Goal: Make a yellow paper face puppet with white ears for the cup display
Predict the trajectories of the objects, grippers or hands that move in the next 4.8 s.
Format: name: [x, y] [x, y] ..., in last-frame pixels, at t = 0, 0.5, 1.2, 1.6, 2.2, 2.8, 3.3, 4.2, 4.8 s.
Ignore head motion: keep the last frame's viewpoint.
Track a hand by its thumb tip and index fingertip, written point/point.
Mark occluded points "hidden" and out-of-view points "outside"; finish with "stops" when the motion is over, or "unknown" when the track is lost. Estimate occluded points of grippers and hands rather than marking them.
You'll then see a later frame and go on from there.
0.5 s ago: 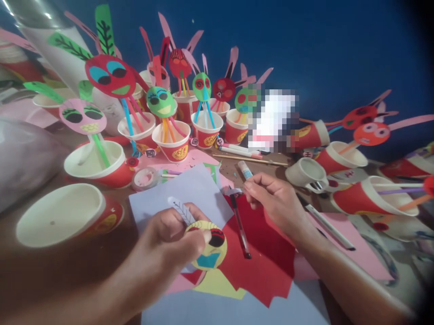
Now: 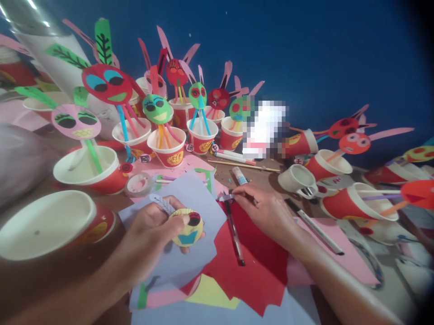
yellow paper puppet face: [186, 227] [189, 233] [197, 243] [200, 247] [202, 249] [203, 250] [202, 249] stops
white paper ear with drawn veins: [226, 197] [226, 195] [227, 209] [224, 213] [219, 217] [220, 219] [220, 218] [221, 217] [217, 221]
left hand: [193, 216]/[187, 222] [199, 220]/[189, 222] [208, 232]/[199, 232] [211, 233]/[200, 239] [212, 238]/[204, 242] [213, 238]/[203, 241] [212, 238]/[202, 239] [214, 237]/[203, 235] [214, 234]/[204, 234]
right hand: [239, 196]/[233, 197] [236, 196]/[229, 197] [218, 217]/[222, 222] [217, 221]/[221, 227] [215, 220]/[219, 226] [214, 221]/[219, 227] [214, 222]/[219, 226] [214, 222]/[217, 226] [211, 227]/[213, 218]

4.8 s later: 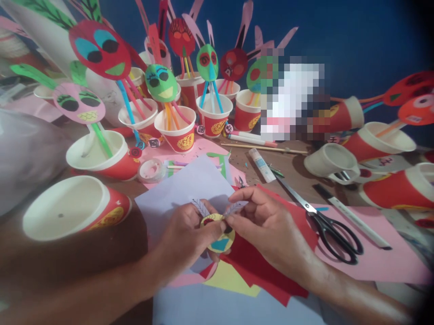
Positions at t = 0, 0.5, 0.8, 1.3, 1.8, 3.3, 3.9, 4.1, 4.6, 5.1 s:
yellow paper puppet face: [218, 234] [222, 232] [217, 235] [218, 233] [218, 235] [217, 231] [219, 236] [218, 235] [221, 225] [223, 210]
white paper ear with drawn veins: [234, 208] [239, 200] [234, 205] [234, 201] [233, 202] [229, 200] [234, 209] [233, 208] [235, 194] [244, 182]
left hand: [232, 221]/[220, 221] [234, 220]/[224, 219] [228, 216]/[218, 220] [228, 216]/[218, 221] [228, 218]/[218, 223] [225, 212]/[217, 220] [231, 217]/[219, 224] [228, 217]/[218, 223] [228, 214]/[226, 217] [226, 210]/[215, 219]
right hand: [228, 214]/[230, 204] [231, 209]/[233, 194] [226, 212]/[230, 196] [228, 214]/[228, 199] [229, 215]/[227, 201] [237, 198]/[232, 212] [228, 216]/[228, 226] [229, 214]/[227, 224] [231, 206]/[239, 221] [241, 191]/[240, 209]

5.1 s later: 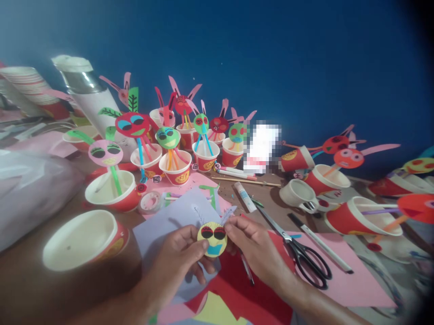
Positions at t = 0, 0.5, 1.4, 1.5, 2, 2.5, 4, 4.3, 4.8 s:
yellow paper puppet face: [212, 239] [203, 230] [211, 232] [211, 232] [211, 233] [206, 245] [214, 258] stops
white paper ear with drawn veins: [229, 215] [218, 205] [227, 207] [228, 207] [227, 209] [225, 225] [233, 227] [232, 225] [231, 230]
left hand: [214, 239]/[206, 248] [203, 230]/[198, 237] [207, 234]/[200, 243] [208, 235]/[200, 244] [208, 238]/[200, 246] [212, 238]/[206, 246] [217, 250]/[208, 258] [218, 249]/[209, 256] [219, 249]/[212, 255]
right hand: [226, 222]/[226, 238] [220, 231]/[225, 250] [222, 234]/[228, 251] [222, 234]/[228, 251] [223, 234]/[229, 252] [220, 244]/[223, 261] [226, 234]/[233, 249] [225, 234]/[231, 249] [221, 241]/[224, 249]

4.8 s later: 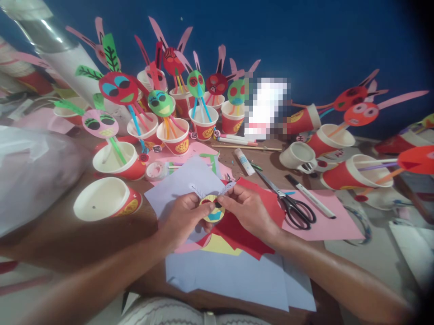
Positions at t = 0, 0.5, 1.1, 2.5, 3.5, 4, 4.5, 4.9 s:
yellow paper puppet face: [213, 209] [213, 206] [208, 201] [214, 187] [195, 174] [195, 176] [203, 179] [208, 182]
white paper ear with drawn veins: [228, 189] [229, 187] [223, 179] [230, 169] [207, 152] [207, 152] [215, 158] [221, 161]
left hand: [217, 203]/[212, 208] [214, 203]/[210, 209] [209, 196]/[206, 203] [207, 193]/[202, 203] [188, 180]/[187, 190] [188, 181]/[187, 192] [195, 184]/[194, 196] [199, 186]/[197, 198]
right hand: [219, 197]/[222, 203] [221, 194]/[224, 201] [216, 197]/[224, 209] [223, 191]/[226, 207] [235, 191]/[224, 187] [238, 184]/[231, 183] [213, 217]/[225, 227] [223, 200]/[223, 209]

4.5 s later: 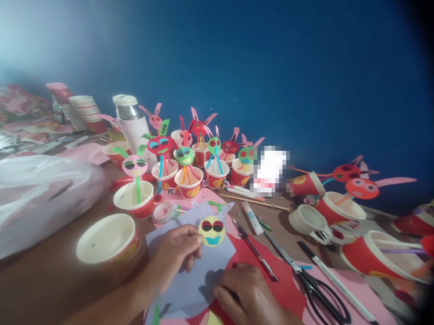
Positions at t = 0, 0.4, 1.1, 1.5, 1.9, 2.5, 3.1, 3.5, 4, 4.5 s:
yellow paper puppet face: [212, 231] [216, 236] [224, 249] [225, 249] [222, 248] [222, 251] [255, 210] [253, 210] [260, 210] [258, 212]
white paper ear with drawn veins: [226, 210] [231, 215] [243, 232] [243, 231] [238, 229] [239, 232] [275, 202] [270, 199] stops
left hand: [202, 236]/[200, 250] [206, 239]/[202, 254] [212, 251]/[209, 265] [213, 248]/[209, 264] [215, 251]/[208, 264] [216, 253]/[207, 268] [202, 235]/[204, 252] [205, 240]/[204, 262] [210, 243]/[207, 263] [208, 243]/[207, 263]
right hand: [216, 286]/[230, 306] [230, 262]/[229, 275] [234, 255]/[240, 280] [233, 254]/[240, 279] [240, 251]/[239, 277] [231, 259]/[238, 279] [262, 218]/[265, 233] [262, 217]/[266, 233] [266, 216]/[273, 231] [264, 218]/[272, 234]

